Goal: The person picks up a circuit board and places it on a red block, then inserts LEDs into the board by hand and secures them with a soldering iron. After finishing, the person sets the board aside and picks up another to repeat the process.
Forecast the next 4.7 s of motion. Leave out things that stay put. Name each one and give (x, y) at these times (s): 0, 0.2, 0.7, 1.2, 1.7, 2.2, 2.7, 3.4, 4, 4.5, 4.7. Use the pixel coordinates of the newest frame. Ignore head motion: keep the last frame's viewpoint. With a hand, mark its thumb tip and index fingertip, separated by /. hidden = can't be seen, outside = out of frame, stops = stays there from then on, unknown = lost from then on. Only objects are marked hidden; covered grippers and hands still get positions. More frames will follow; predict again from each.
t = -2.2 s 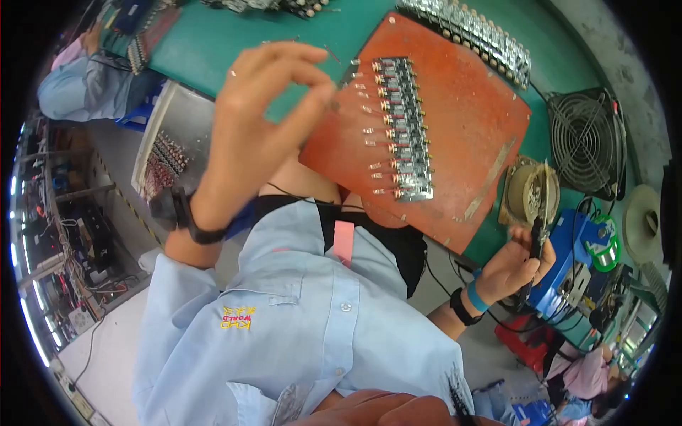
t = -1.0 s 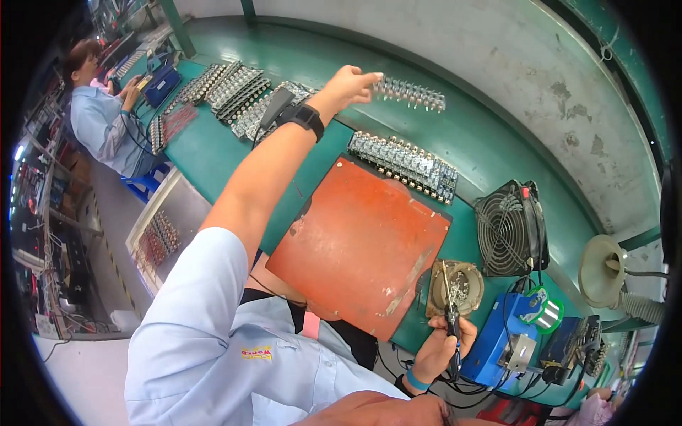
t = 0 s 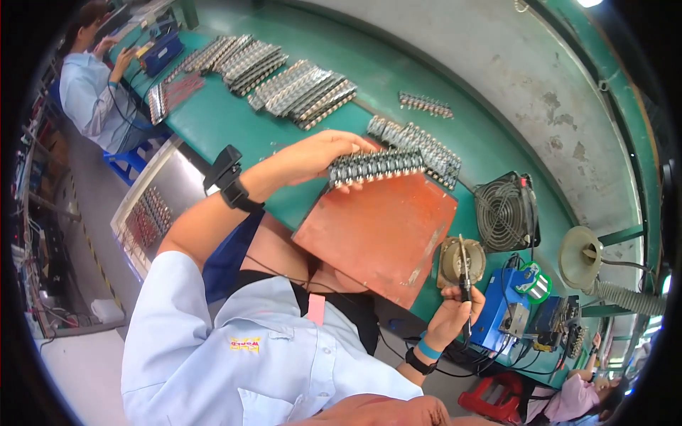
black circuit board strip: (376, 167) (347, 201) (340, 216) (341, 221) (356, 212) (357, 231) stops
black and blue soldering iron: (466, 288) (461, 281) (441, 268) (439, 263) (435, 257) (403, 240) (406, 235) (406, 237) (406, 237) (409, 228) (402, 226)
LED with red leads: hidden hidden hidden hidden hidden hidden hidden hidden hidden (358, 222) (368, 240)
left hand: (359, 141)/(375, 150) (331, 187)/(345, 180) (317, 230)/(328, 217) (329, 215)/(355, 205) (327, 245)/(338, 214) (337, 278)/(344, 251) (301, 180)/(301, 174) (285, 160)/(285, 157) (304, 155)/(305, 151) (346, 205)/(347, 204) (357, 230)/(357, 223)
right hand: (471, 305)/(471, 288) (468, 303)/(470, 283) (447, 292)/(451, 268) (444, 284)/(450, 265) (436, 272)/(443, 250) (397, 257)/(412, 236) (401, 253)/(416, 232) (401, 256)/(416, 235) (400, 257)/(416, 234) (397, 252)/(412, 229) (380, 248)/(399, 224)

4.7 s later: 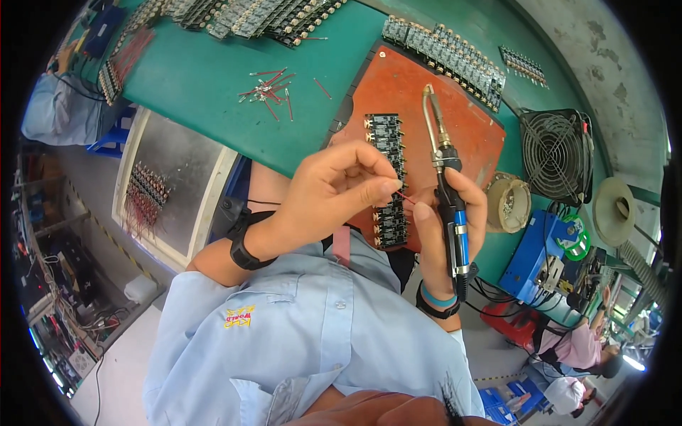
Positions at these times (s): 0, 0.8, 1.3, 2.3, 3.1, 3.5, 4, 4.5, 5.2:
black and blue soldering iron: (449, 176) (467, 187) (463, 185) (452, 208) (441, 203) (439, 202) (444, 203) (441, 201) (482, 207)
left hand: (390, 189)/(388, 177) (393, 216)/(398, 204) (385, 193)/(389, 185) (360, 148)/(360, 143) (362, 147)/(361, 143) stops
right hand: (420, 206)/(444, 172) (441, 216)/(467, 185) (447, 213)/(473, 179) (446, 252)/(473, 210) (432, 240)/(458, 202) (429, 241)/(456, 200) (434, 239)/(461, 204) (430, 239)/(457, 198) (484, 241)/(498, 211)

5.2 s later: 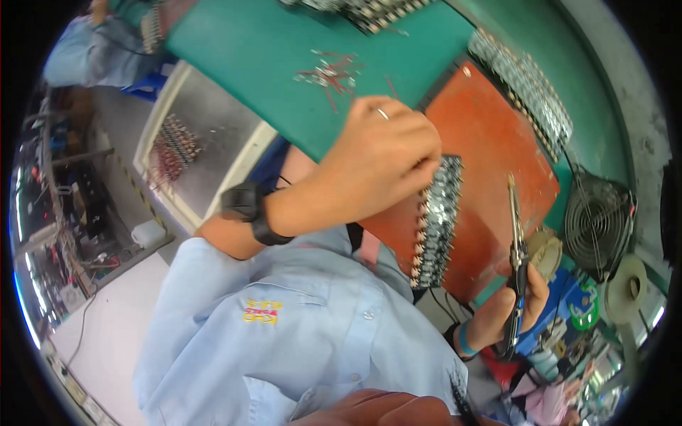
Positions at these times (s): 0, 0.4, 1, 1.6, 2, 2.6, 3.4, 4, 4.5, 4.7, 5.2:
black and blue soldering iron: (519, 261) (523, 253) (523, 256) (504, 226) (518, 232) (527, 260) (505, 239) (510, 269) (480, 264) stops
LED with red leads: hidden hidden (367, 73) (459, 246) (452, 238) (442, 179) (454, 259) (430, 175) stops
left hand: (429, 165)/(427, 160) (317, 73)/(312, 68) (360, 85)/(359, 75) (441, 240)/(446, 228) (435, 240)/(436, 234) (423, 179)/(424, 174) (434, 256)/(440, 250) (416, 176)/(420, 170) stops
right hand: (511, 296)/(531, 267) (514, 282)/(531, 255) (510, 288)/(530, 256) (476, 251)/(505, 224) (491, 255)/(522, 227) (516, 306)/(545, 265) (458, 269)/(503, 248) (490, 319)/(526, 277) (461, 300)/(498, 268) (459, 296)/(495, 266) (457, 294)/(495, 263)

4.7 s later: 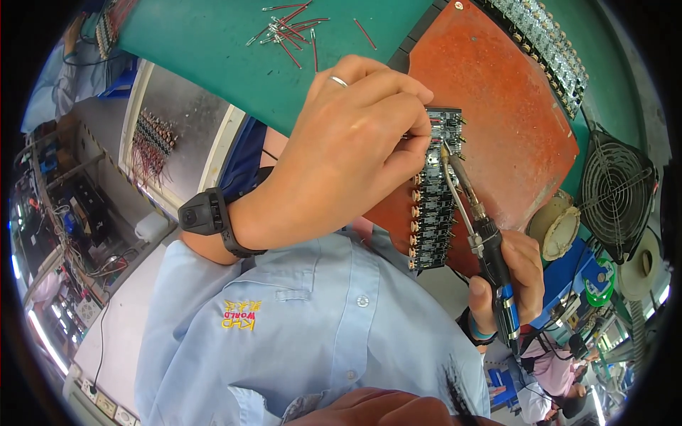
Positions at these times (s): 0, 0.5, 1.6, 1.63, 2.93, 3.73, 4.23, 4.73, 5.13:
black and blue soldering iron: (487, 239) (486, 237) (542, 290) (548, 297) (513, 254) (548, 290) (488, 241) (493, 247) (548, 282)
right hand: (464, 280)/(506, 245) (462, 278)/(506, 242) (534, 320)/(547, 298) (535, 319)/(549, 297) (486, 301)/(529, 261) (534, 318)/(556, 294) (463, 282)/(506, 250) (464, 291)/(512, 257) (534, 322)/(550, 292)

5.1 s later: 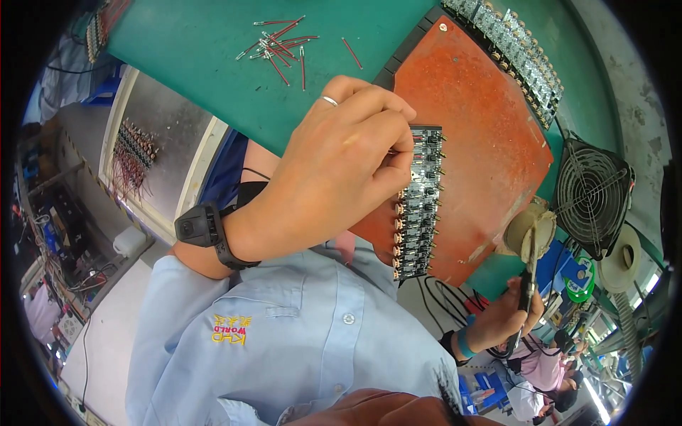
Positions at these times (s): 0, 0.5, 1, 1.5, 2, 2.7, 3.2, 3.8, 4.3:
black and blue soldering iron: (527, 282) (527, 273) (498, 241) (491, 244) (492, 244) (493, 244) (477, 229) (482, 229) (500, 268)
LED with red leads: (405, 153) (390, 150) (390, 150) (390, 150) (390, 150) (390, 150) (390, 150) (390, 150) hidden
LED with red leads: hidden hidden hidden hidden hidden (368, 113) (430, 255) (424, 253) (416, 171)
left hand: (395, 154)/(396, 150) (311, 108)/(299, 93) (289, 60)/(287, 52) (309, 57)/(309, 51) (315, 67)/(312, 63) (351, 111)/(349, 105) (413, 254)/(420, 256) (401, 244)/(408, 245) (394, 167)/(395, 167)
right hand: (518, 320)/(531, 291) (520, 304)/(530, 277) (489, 274)/(508, 239) (479, 276)/(504, 244) unknown

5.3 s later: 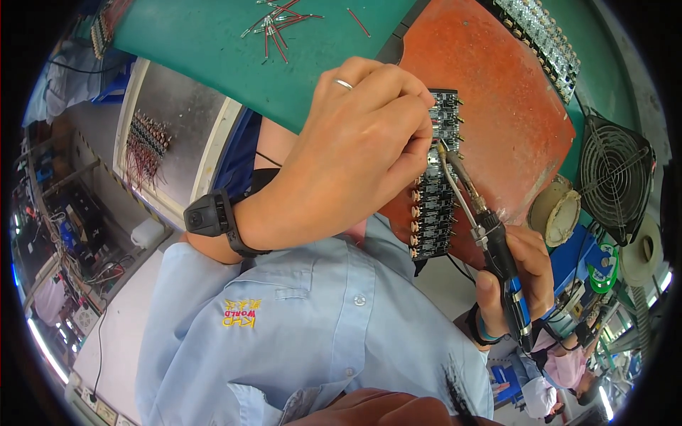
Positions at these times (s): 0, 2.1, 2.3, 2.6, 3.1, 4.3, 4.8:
black and blue soldering iron: (491, 234) (492, 230) (513, 236) (536, 244) (510, 231) (505, 207) (521, 220)
LED with red leads: hidden (435, 140) (434, 142) (433, 139) hidden (412, 122) (412, 122)
right hand: (470, 275)/(509, 237) (472, 273)/(511, 235) (485, 283)/(529, 242) (521, 289)/(553, 245) (496, 265)/(530, 227) (467, 234)/(508, 204) (479, 245)/(524, 217)

